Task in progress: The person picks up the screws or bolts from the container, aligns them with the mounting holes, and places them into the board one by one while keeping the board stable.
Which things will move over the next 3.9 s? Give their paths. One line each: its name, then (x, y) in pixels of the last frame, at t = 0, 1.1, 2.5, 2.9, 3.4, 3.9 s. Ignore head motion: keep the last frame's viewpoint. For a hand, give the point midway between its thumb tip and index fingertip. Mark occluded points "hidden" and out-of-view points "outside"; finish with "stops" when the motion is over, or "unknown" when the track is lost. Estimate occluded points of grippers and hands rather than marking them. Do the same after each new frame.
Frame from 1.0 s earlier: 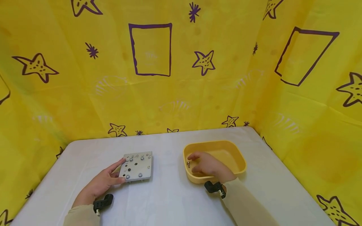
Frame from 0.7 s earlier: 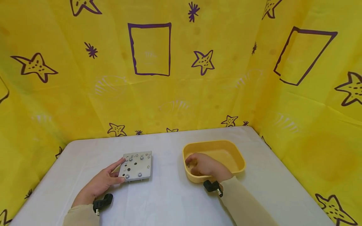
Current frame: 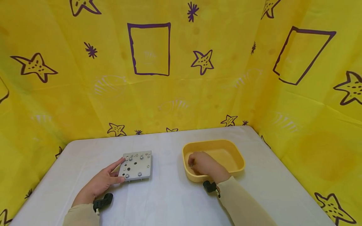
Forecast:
small metal bolt: (191, 166) (194, 148) (137, 157) (136, 161) stops
right hand: (190, 168) (190, 151) (134, 157) (133, 160) stops

